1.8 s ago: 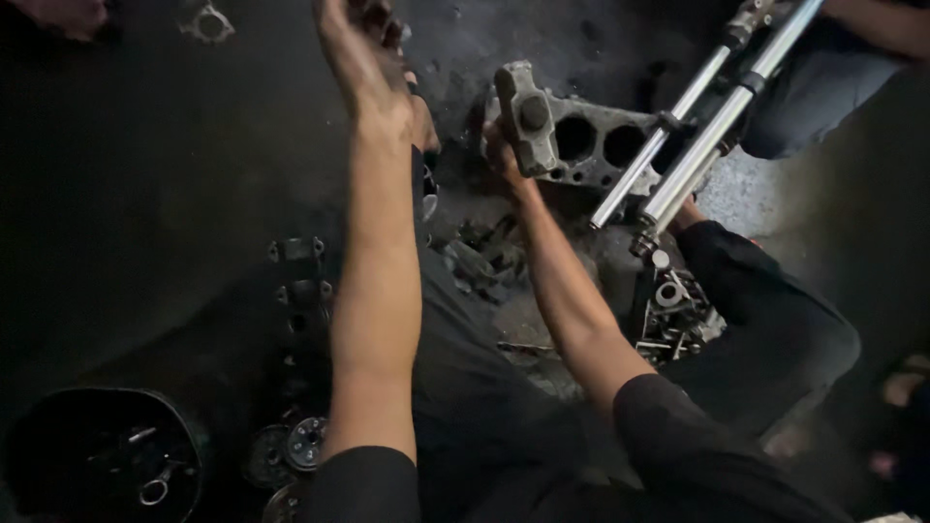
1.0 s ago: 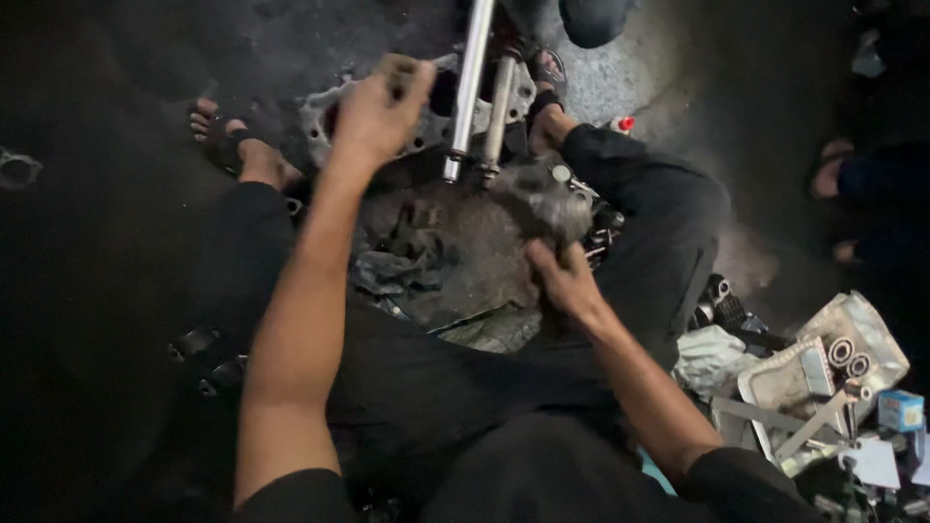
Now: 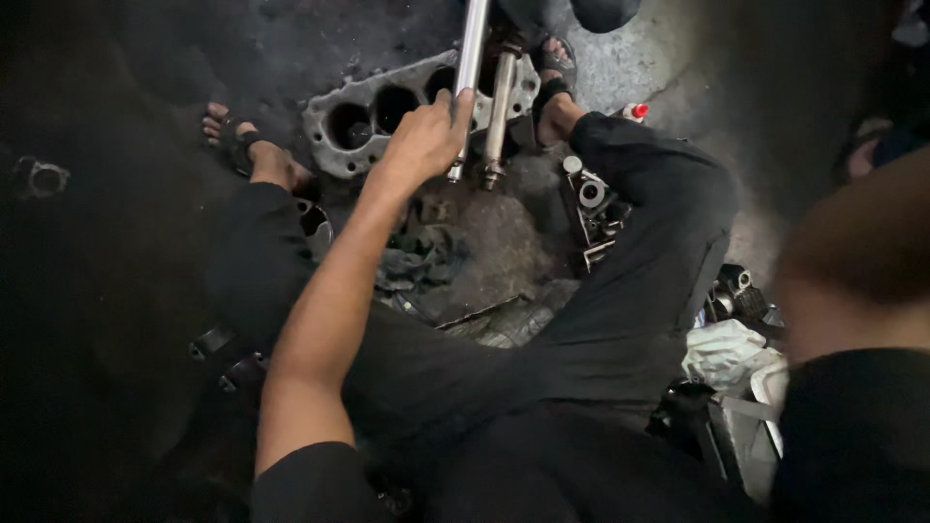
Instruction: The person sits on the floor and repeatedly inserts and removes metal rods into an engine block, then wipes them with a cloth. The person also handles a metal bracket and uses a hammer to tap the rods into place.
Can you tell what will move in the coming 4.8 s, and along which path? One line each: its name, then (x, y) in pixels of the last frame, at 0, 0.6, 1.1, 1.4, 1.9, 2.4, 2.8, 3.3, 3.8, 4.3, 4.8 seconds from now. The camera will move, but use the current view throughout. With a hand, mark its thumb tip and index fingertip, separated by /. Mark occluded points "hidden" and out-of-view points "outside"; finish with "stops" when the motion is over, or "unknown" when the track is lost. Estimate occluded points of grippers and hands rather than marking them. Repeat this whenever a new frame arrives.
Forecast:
short sledgehammer: (602, 159) (683, 115) (596, 142) (582, 158) (575, 173) (565, 195) (598, 200) (489, 210) (488, 258) stops
motorcycle front fork assembly: (484, 73) (487, 52) (491, 62) (483, 70) (484, 70) (478, 58) (477, 50) (482, 5) outside (664, 168) (507, 161)
left hand: (466, 94)/(445, 104) (455, 91)/(441, 92) (475, 111)/(457, 117) (464, 102)/(446, 105) (468, 106)/(446, 113) (455, 96)/(446, 98) (442, 83)/(440, 90) (462, 84)/(452, 78) unknown
right hand: (788, 208)/(732, 181) (668, 135)/(642, 156) (584, 172)/(579, 185) (570, 188)/(572, 197) (848, 205)/(797, 174) (556, 222)/(554, 183) (576, 209)/(562, 219) (462, 201)/(496, 169) (716, 31)/(705, 7) (924, 107)/(916, 60) (649, 106)/(650, 92)

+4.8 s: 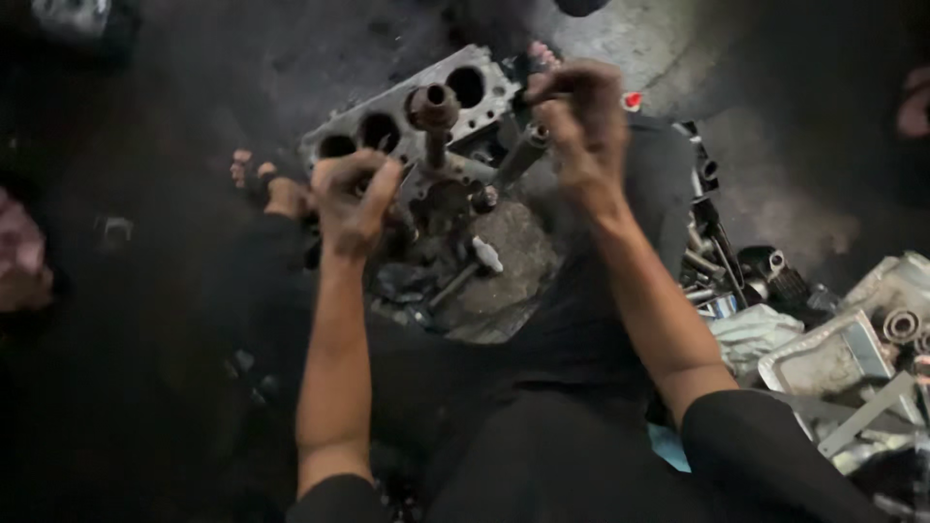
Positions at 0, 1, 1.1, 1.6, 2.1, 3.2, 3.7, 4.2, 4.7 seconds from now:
motorcycle front fork assembly: (443, 174) (435, 171) (444, 163) (450, 173) (452, 162) (449, 151) (455, 166) stops
triangular metal bracket plate: hidden hidden hidden hidden (704, 202) (488, 198) (475, 215) (465, 217) (490, 211)
left hand: (387, 165)/(387, 187) (353, 159)/(361, 193) (361, 160)/(370, 199) (396, 160)/(398, 193) (353, 148)/(396, 172) (363, 189)/(397, 167) (363, 205)/(395, 192) (367, 203)/(396, 189) (371, 204)/(409, 188)
right hand: (571, 104)/(571, 91) (659, 254)/(715, 287) (664, 247)/(720, 274) (619, 238)/(665, 234) (679, 197)/(709, 204) (550, 202)/(542, 182) (577, 123)/(538, 143) (526, 48)/(517, 54) (545, 215)/(524, 203)

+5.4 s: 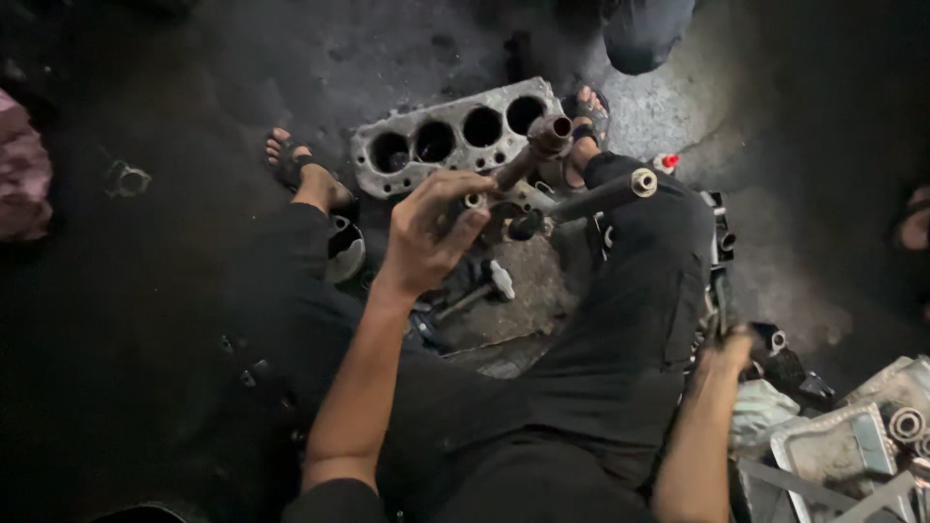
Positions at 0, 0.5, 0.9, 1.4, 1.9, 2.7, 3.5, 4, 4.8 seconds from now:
short sledgehammer: (490, 288) (490, 288) (490, 288) (490, 288) (490, 288) (490, 280) (492, 272) (592, 147) (580, 98)
motorcycle front fork assembly: (523, 196) (528, 209) (549, 201) (576, 140) (354, 122) (336, 154) (321, 141) (330, 137) (315, 131)
left hand: (479, 210)/(478, 185) (368, 305)/(365, 294) (411, 318)/(431, 299) (257, 140)/(290, 109) (60, 76)/(91, 70) (72, 125)/(100, 118) (81, 115)/(95, 109) (87, 111)/(93, 105) (73, 119)/(79, 109)
right hand: (742, 310)/(741, 311) (653, 284)/(647, 245) (469, 220)/(476, 217) outside/(888, 97) (513, 61)/(512, 90) (456, 291)/(466, 297) (459, 278)/(473, 292) (572, 197)/(563, 235) (532, 157)/(524, 156)

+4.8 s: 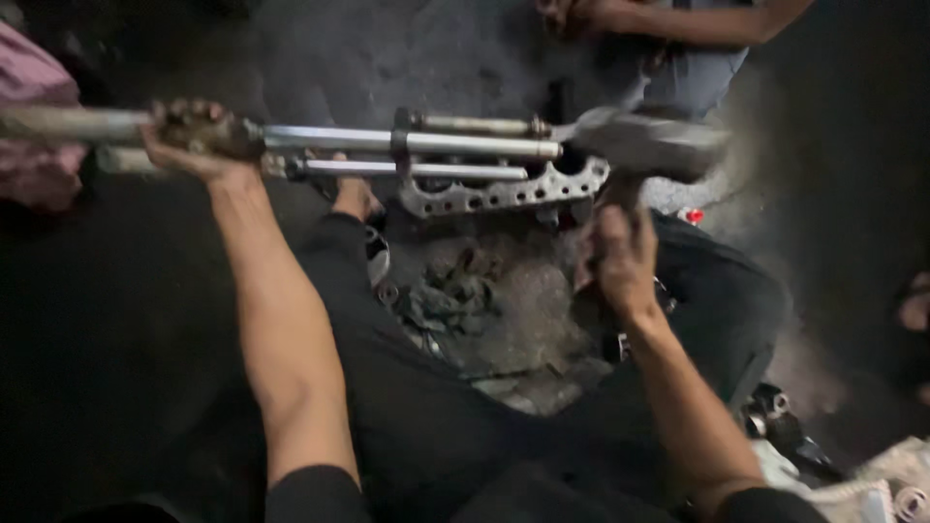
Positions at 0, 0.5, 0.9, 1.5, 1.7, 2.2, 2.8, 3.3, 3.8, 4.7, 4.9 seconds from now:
short sledgehammer: (642, 157) (540, 289) (533, 314) stops
motorcycle front fork assembly: (371, 148) (368, 154) (374, 153) (585, 219) (634, 227) (573, 223) (606, 240) (602, 239) (591, 230) (585, 199) (590, 211)
triangular metal bracket plate: hidden hidden hidden hidden hidden hidden hidden hidden (836, 247) (627, 248) (611, 263)
left hand: (150, 109)/(155, 100) (153, 109)/(164, 106) (148, 102)/(166, 96) (419, 242)/(469, 247) (468, 273)/(473, 300) (518, 255)/(515, 229) (505, 239)/(543, 197) (486, 236)/(553, 238) (507, 241)/(552, 215) (531, 258)/(531, 212) (523, 274)/(527, 227)
right hand: (593, 206)/(582, 203) (528, 282)/(529, 295) (590, 154)/(539, 138) (756, 210)/(737, 221) (539, 227)/(551, 233) (571, 322)/(589, 292) (698, 367)/(752, 389) (698, 375)/(714, 375) (832, 275)/(840, 276) (733, 269)/(743, 224) (741, 223)/(700, 195)

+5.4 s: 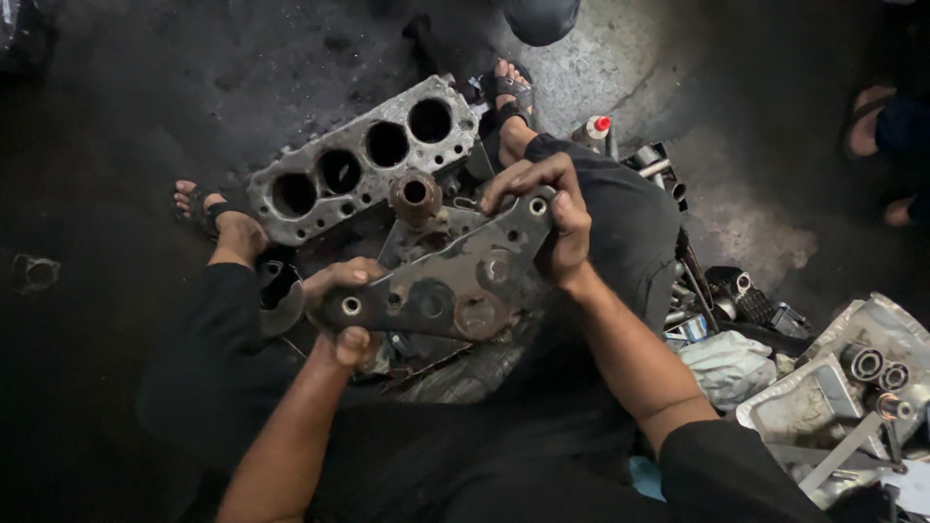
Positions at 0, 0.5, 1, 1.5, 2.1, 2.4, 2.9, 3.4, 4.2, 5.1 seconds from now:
motorcycle front fork assembly: (424, 225) (422, 224) (421, 221) (415, 197) (447, 221) (414, 221) (425, 229) (415, 226) (401, 270) (440, 304)
triangular metal bracket plate: (453, 280) (452, 277) (477, 263) (470, 241) (479, 256) (467, 267) (470, 277) (480, 268) (438, 239) (468, 247)
left hand: (359, 329)/(359, 273) (370, 318)/(368, 259) (390, 313)/(380, 252) (378, 285)/(376, 222) (395, 288)/(375, 226) (369, 303)/(395, 258) (369, 312)/(398, 280) (347, 323)/(405, 272) (430, 344)/(368, 255) (377, 305)/(380, 275)
right hand: (563, 191)/(526, 183) (461, 114)/(472, 73) (561, 261)/(520, 236) (538, 224)/(537, 248) (257, 257)/(256, 238) (542, 79)/(502, 72) (625, 196)/(584, 204) (509, 301)/(493, 275) (440, 210)/(411, 199) (599, 226)/(556, 200)

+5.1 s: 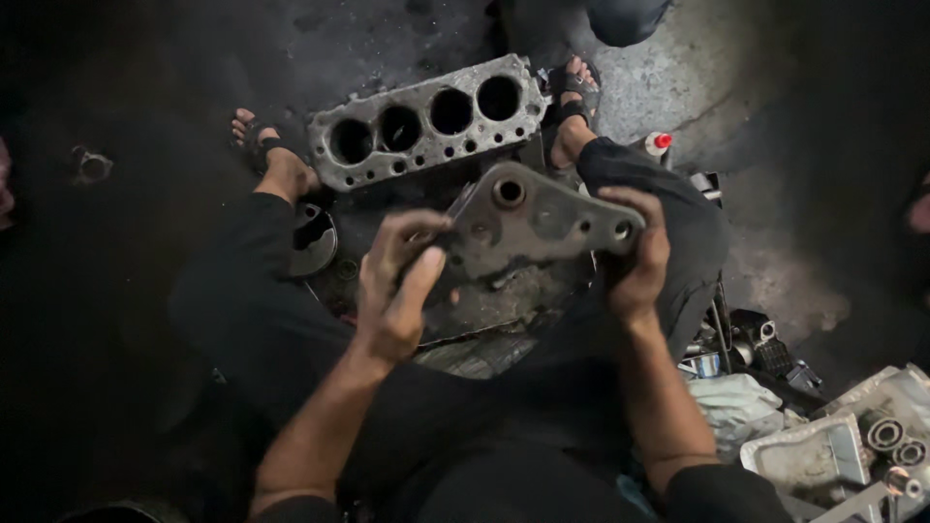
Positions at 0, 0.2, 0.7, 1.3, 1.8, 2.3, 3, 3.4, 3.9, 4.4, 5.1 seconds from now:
motorcycle front fork assembly: (487, 273) (482, 240) (500, 251) (487, 252) (486, 249) (486, 262) (483, 266) (481, 265) (479, 258) (501, 252) (505, 256)
triangular metal bracket plate: (523, 225) (522, 271) (525, 313) (522, 310) (536, 314) (561, 328) (567, 326) (570, 330) (565, 308) (549, 305) (758, 288)
left hand: (427, 260)/(435, 232) (432, 307)/(436, 299) (452, 360)/(441, 363) (444, 348)/(458, 321) (501, 310)/(495, 271) (508, 333)/(498, 300) (514, 334)/(501, 307) (518, 335)/(505, 308) (515, 318)/(504, 282) (509, 299)/(497, 271) (496, 313)/(471, 262)
right hand: (657, 232)/(616, 201) (656, 272)/(615, 238) (724, 276)/(699, 241) (573, 265)/(584, 280) (573, 275)/(580, 290) (560, 299)/(505, 298) (571, 298)/(510, 312) (548, 319)/(517, 315) (554, 309)/(504, 279) (594, 241)/(597, 255) (850, 301)/(802, 268)

